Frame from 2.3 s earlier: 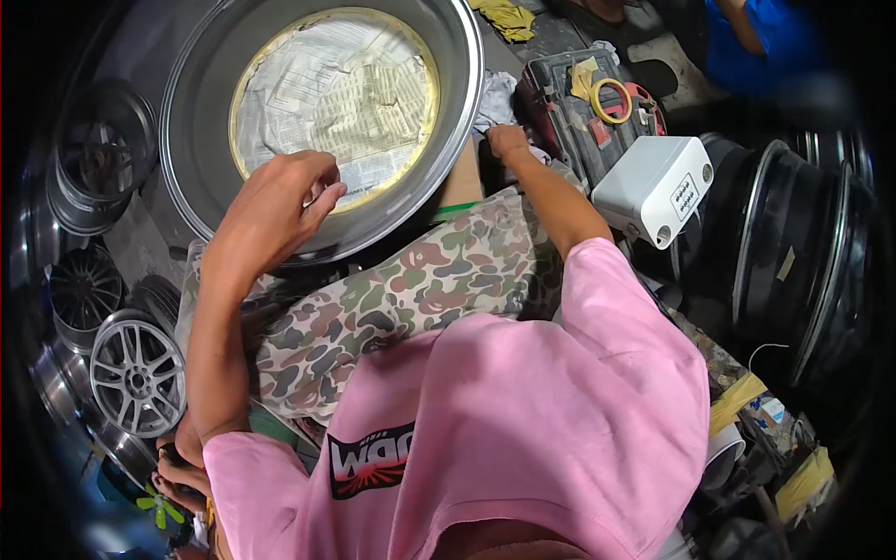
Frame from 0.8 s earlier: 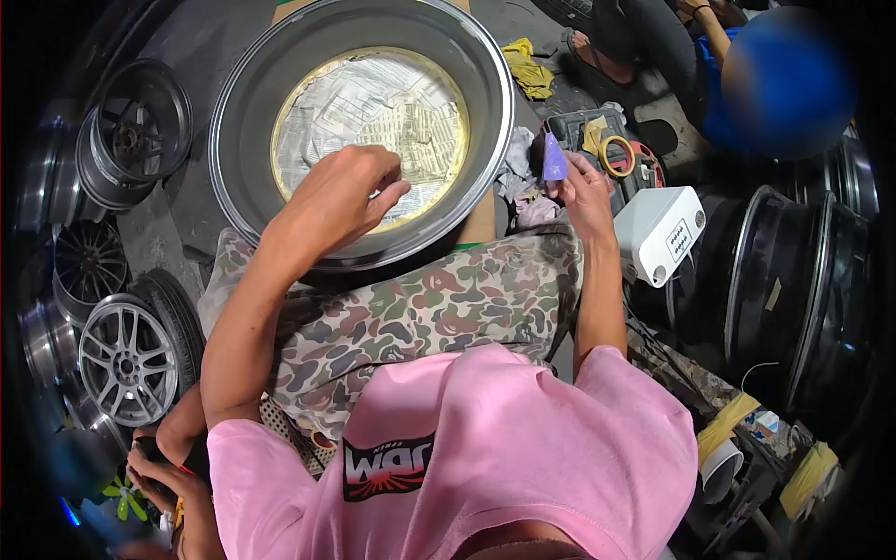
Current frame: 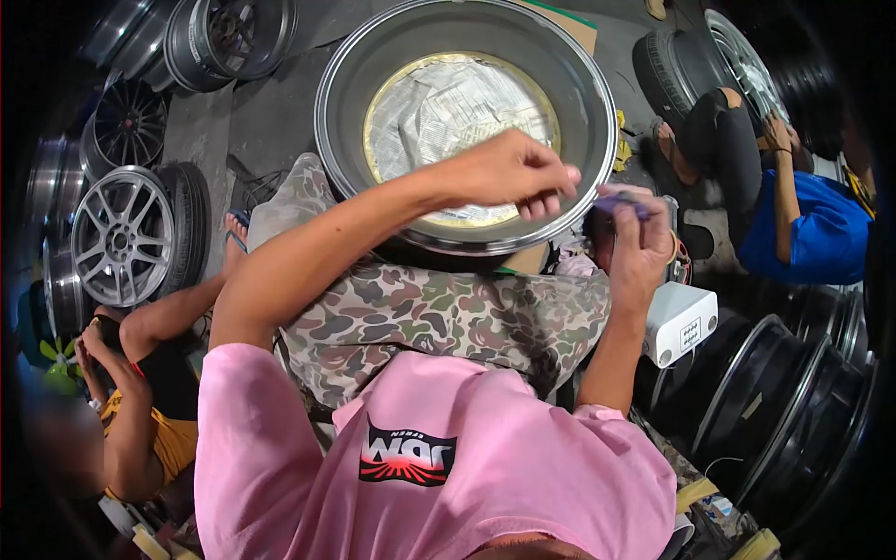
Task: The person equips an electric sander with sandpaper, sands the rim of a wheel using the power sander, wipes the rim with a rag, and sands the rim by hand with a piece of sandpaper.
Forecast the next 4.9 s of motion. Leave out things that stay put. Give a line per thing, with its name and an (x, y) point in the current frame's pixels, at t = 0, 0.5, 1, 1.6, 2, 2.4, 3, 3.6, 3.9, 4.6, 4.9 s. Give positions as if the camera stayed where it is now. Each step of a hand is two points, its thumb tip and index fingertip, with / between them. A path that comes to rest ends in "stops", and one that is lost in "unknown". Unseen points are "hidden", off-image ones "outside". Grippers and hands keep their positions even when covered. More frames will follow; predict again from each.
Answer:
grey wheel rim masked with newspaper: (465, 129) (475, 137) (470, 139) (474, 144) (481, 145) (489, 147) (483, 149) (463, 142) stops
purple sandpaper piece: (620, 207) (647, 174) (644, 212) (595, 247) (647, 222) (638, 58) (636, 63) (368, 140) (353, 158) (344, 141) (350, 153)
left hand: (571, 177)/(565, 196) (343, 56)/(335, 64) (385, 28)/(365, 35) (406, 17)/(397, 17) (382, 30)/(361, 35) (343, 142)/(342, 145) (345, 151)/(328, 172) (349, 86)/(337, 115) (340, 109)/(326, 124) (329, 103)/(318, 122) (329, 88)/(324, 112)
right hand: (612, 208)/(621, 194) (648, 165)/(647, 164) (642, 201)/(640, 205) (605, 222)/(592, 223) (634, 201)/(629, 215) (615, 52)/(635, 56) (612, 55)/(621, 60) (368, 146)/(354, 133) (354, 170)/(331, 156) (355, 147)/(340, 136) (359, 162)/(342, 153)

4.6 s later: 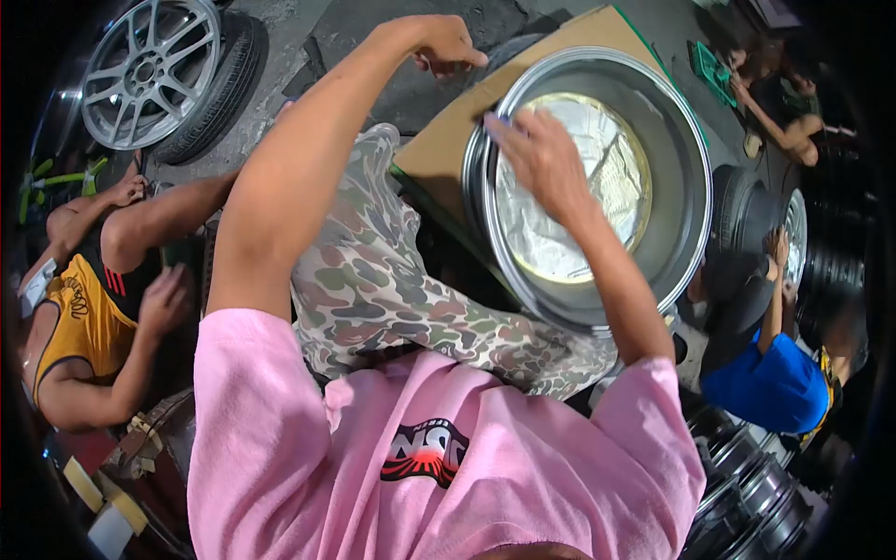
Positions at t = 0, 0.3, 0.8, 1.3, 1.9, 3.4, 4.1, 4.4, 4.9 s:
grey wheel rim masked with newspaper: (591, 189) (591, 189) (591, 189) (591, 191) (588, 195) (594, 215) (587, 199) stops
purple sandpaper piece: (497, 123) (496, 140) (520, 150) (544, 161) (540, 131) (618, 365) hidden hidden hidden
left hand: (487, 63)/(458, 70) (498, 48)/(470, 64) (497, 46)/(469, 61) (517, 49)/(492, 61) (524, 87)/(502, 80) (544, 340)/(554, 310) (473, 309)/(475, 278) (289, 248)/(275, 211) (303, 224)/(296, 198)
right hand: (505, 137)/(496, 116) (498, 154)/(488, 134) (517, 90)/(510, 71) (547, 164)/(541, 162) (528, 119)/(521, 123) (621, 358)/(625, 354) (601, 318)/(588, 309) (608, 245)/(605, 241) (628, 244)/(624, 244)

